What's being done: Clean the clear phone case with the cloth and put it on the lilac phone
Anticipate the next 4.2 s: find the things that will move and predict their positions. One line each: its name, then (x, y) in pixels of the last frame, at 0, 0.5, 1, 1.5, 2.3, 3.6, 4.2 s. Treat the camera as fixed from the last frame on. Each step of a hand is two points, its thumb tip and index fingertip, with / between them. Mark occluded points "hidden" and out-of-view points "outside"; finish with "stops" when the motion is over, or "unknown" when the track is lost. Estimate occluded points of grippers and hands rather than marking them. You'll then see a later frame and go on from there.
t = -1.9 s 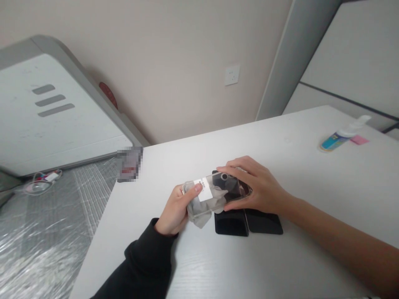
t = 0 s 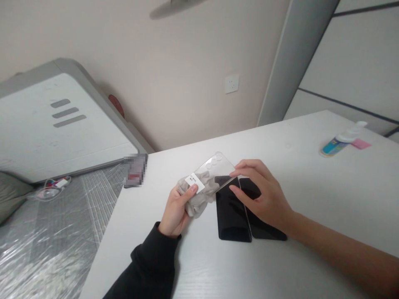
clear phone case: (209, 178) (220, 183) (236, 165) (237, 167) (223, 210) (233, 221) (228, 223)
grey cleaning cloth: (197, 194) (203, 202) (202, 198) (204, 214) (222, 213) (230, 219) (223, 213)
left hand: (202, 184)/(201, 177) (208, 194)/(209, 190) (198, 193)/(203, 189) (196, 183)/(203, 187) (207, 191)/(225, 199) (211, 197)/(228, 203) (208, 193)/(226, 201)
right hand: (234, 184)/(232, 178) (233, 178)/(232, 182) (249, 158)/(250, 160) (250, 159)/(252, 160) (226, 196)/(228, 193) (225, 202)/(225, 188) (224, 201)/(220, 189)

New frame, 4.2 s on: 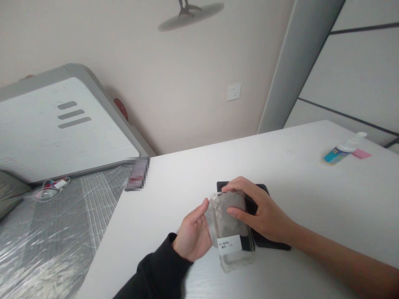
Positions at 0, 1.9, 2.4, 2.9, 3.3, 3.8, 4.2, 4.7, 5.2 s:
clear phone case: (232, 229) hidden hidden (235, 195) (239, 206) (243, 201) (247, 189) (249, 190) (244, 191)
grey cleaning cloth: (227, 218) (209, 190) (222, 198) (242, 213) (214, 189) (211, 184) (247, 207) (249, 203) (229, 184)
left hand: (212, 198)/(230, 207) (221, 211)/(228, 202) (232, 221)/(237, 209) (252, 248)/(256, 229) (229, 212)/(230, 201) (226, 208)/(230, 198) (250, 235)/(254, 224) (250, 230)/(258, 213) (241, 209)/(248, 194)

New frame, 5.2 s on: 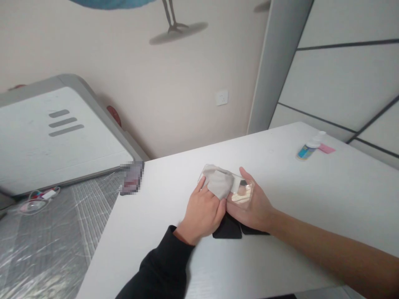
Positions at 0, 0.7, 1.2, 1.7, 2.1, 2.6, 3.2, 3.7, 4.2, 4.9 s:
clear phone case: (229, 186) (231, 182) (236, 180) (234, 181) (234, 182) (236, 177) (232, 194) (232, 182) (231, 183) (218, 205)
grey cleaning cloth: (218, 181) (215, 175) (227, 185) (209, 176) (210, 179) (235, 200) (214, 179) (212, 190) (185, 174) (204, 178)
left hand: (228, 202)/(234, 189) (227, 196)/(233, 182) (228, 197)/(232, 190) (218, 193)/(221, 193) (222, 200)/(225, 200) (236, 215)/(238, 210) (226, 197)/(230, 194) (195, 182)/(212, 181) (181, 175)/(192, 170) (216, 196)/(220, 183)
right hand: (235, 166)/(219, 175) (236, 170)/(217, 163) (237, 173)/(220, 162) (238, 174)/(218, 162) (240, 177)/(222, 159) (240, 176)/(221, 161) (235, 184)/(218, 174) (230, 180)/(220, 161) (222, 182)/(221, 164) (219, 215)/(208, 192)

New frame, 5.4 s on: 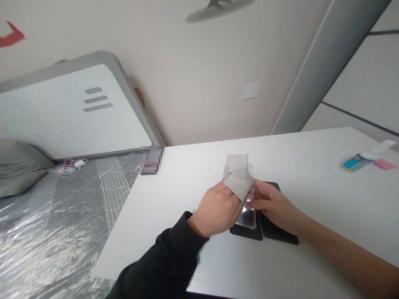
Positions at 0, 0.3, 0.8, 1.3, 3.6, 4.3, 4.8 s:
clear phone case: (244, 198) (247, 176) (253, 173) (255, 171) hidden (242, 184) (243, 179)
grey cleaning cloth: (238, 177) (242, 179) (243, 179) (243, 179) (251, 184) (246, 190) (249, 188)
left hand: (245, 199)/(250, 186) (248, 203)/(253, 194) (251, 204)/(259, 190) (251, 208)/(257, 191) (252, 205)/(255, 175) (252, 208)/(245, 175) (255, 209)/(246, 174)
right hand: (245, 204)/(239, 186) (251, 192)/(245, 167) (254, 190)/(246, 158) (268, 188)/(248, 160) unknown

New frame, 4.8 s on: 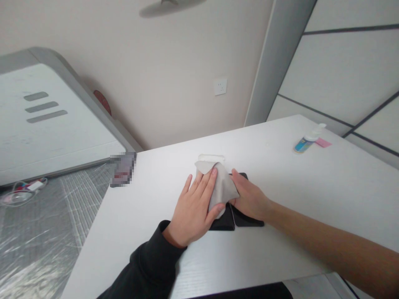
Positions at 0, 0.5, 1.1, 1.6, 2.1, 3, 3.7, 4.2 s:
clear phone case: (211, 177) (214, 170) (212, 179) (221, 165) (222, 168) (220, 172) (219, 177) (215, 182)
grey cleaning cloth: (219, 184) (219, 184) (203, 188) (201, 186) (196, 183) hidden (201, 175) (197, 181)
left hand: (225, 204)/(216, 171) (219, 205)/(218, 172) (203, 178)/(206, 175) (193, 178)/(203, 176) (190, 176)/(194, 172) unknown
right hand: (225, 168)/(202, 173) (231, 162)/(204, 171) (220, 166)/(222, 168) (232, 155)/(237, 162) (229, 157)/(236, 166) (221, 168)/(213, 166) (220, 173)/(211, 172) (215, 178)/(207, 176)

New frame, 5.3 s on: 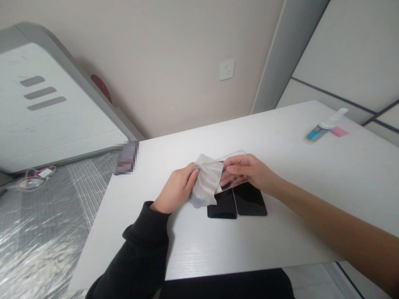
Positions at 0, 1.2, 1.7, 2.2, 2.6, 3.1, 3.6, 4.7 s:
clear phone case: (221, 172) (208, 191) (208, 192) (206, 188) (221, 206) (211, 179) (217, 180) (245, 129)
grey cleaning cloth: (206, 179) (198, 191) (199, 190) (205, 183) (205, 190) (196, 175) (198, 174) (165, 150)
left hand: (199, 171)/(197, 180) (196, 168)/(194, 182) (198, 167)/(193, 183) (194, 166)/(198, 169) (195, 164)/(197, 177) (183, 155)/(186, 173) (196, 162)/(190, 179) (162, 152)/(170, 154)
right hand: (222, 171)/(219, 173) (206, 196)/(207, 194) (209, 204)/(204, 197) (210, 176)/(213, 187) (211, 178)/(221, 192) (213, 183)/(208, 175) (220, 181)/(223, 177) (249, 134)/(255, 137)

